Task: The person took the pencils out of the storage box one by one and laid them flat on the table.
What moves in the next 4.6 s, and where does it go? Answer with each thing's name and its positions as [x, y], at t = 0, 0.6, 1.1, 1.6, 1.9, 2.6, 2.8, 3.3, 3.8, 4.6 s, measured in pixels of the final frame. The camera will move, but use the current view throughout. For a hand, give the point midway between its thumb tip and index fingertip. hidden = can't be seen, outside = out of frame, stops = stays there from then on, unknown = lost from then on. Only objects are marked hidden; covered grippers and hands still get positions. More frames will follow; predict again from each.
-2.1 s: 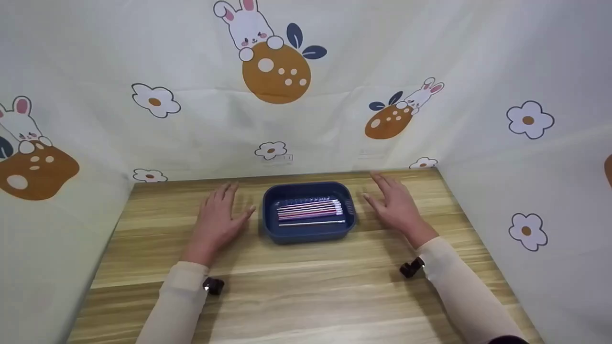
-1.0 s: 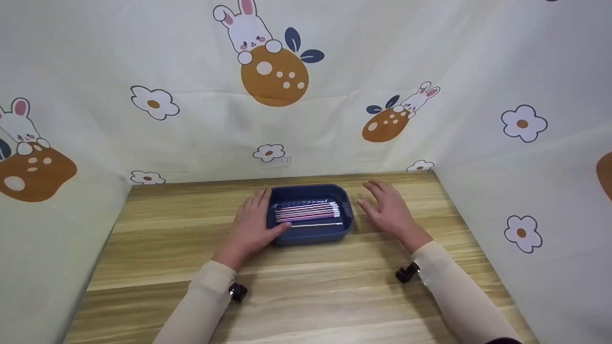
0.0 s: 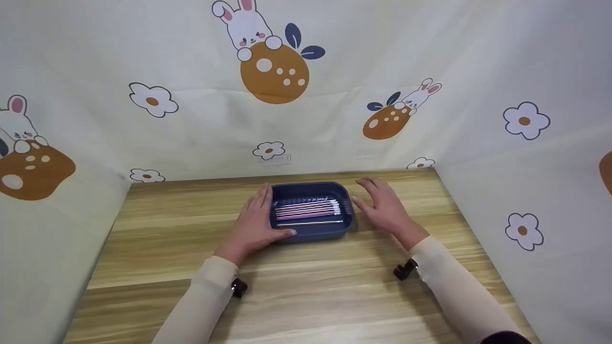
yellow pencil: [310, 223] [310, 223] [310, 223] [310, 223] [309, 223] [313, 223] [315, 222] [310, 214] [321, 205] [353, 193]
right hand: [350, 192] [315, 210] [305, 224] [303, 227] [304, 227] [304, 227] [305, 227] [307, 217] [318, 208] [349, 197]

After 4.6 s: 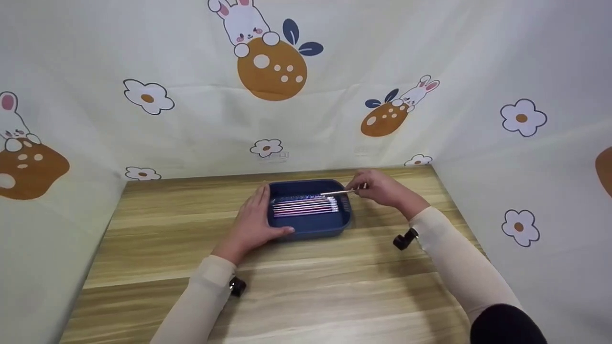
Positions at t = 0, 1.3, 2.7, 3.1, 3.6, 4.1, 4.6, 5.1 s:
yellow pencil: [351, 190] [379, 180] [378, 190] stops
right hand: [347, 195] [375, 184] [372, 193] [371, 193] [372, 192] [369, 188] [346, 184] [319, 200]

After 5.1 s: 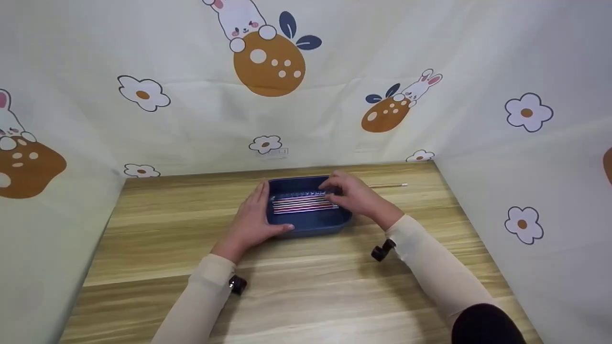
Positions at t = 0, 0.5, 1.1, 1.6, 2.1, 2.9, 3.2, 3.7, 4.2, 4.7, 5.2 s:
dark blue pencil: [306, 210] [306, 210] [306, 210] [306, 210] [306, 212] [306, 212] [304, 209] [307, 207] [314, 203] [330, 199] [347, 195]
right hand: [319, 197] [304, 210] [299, 216] [299, 216] [301, 215] [301, 216] [300, 213] [303, 211] [311, 207] [329, 202] [347, 199]

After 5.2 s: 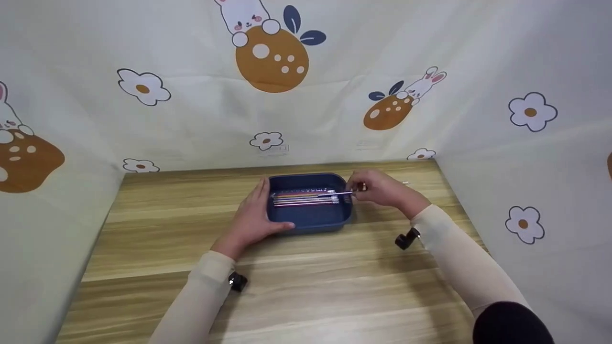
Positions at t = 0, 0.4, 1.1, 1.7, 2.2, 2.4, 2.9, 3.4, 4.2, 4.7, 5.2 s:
dark blue pencil: [348, 193] [360, 189] [376, 186] [385, 184] [386, 186] [384, 188] stops
right hand: [347, 196] [358, 193] [374, 189] [383, 187] [382, 189] [380, 191] [377, 193] [376, 193] [376, 193] [375, 192] [362, 185]

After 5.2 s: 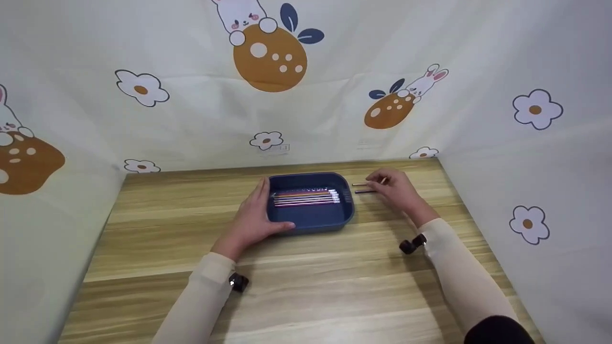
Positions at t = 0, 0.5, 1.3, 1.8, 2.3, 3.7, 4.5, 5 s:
red pencil: [307, 204] [307, 204] [307, 204] [307, 204] [306, 206] [306, 207] [319, 199] [337, 198]
right hand: [363, 184] [324, 191] [299, 205] [300, 208] [301, 209] [302, 210] [314, 203] [333, 200]

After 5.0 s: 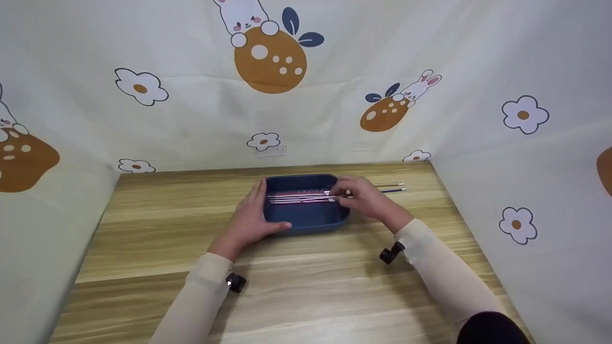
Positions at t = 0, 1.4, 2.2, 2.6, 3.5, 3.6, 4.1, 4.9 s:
red pencil: [334, 199] [374, 192] [381, 192] [382, 192] [381, 198] stops
right hand: [330, 201] [370, 193] [379, 193] [378, 196] [374, 200] stops

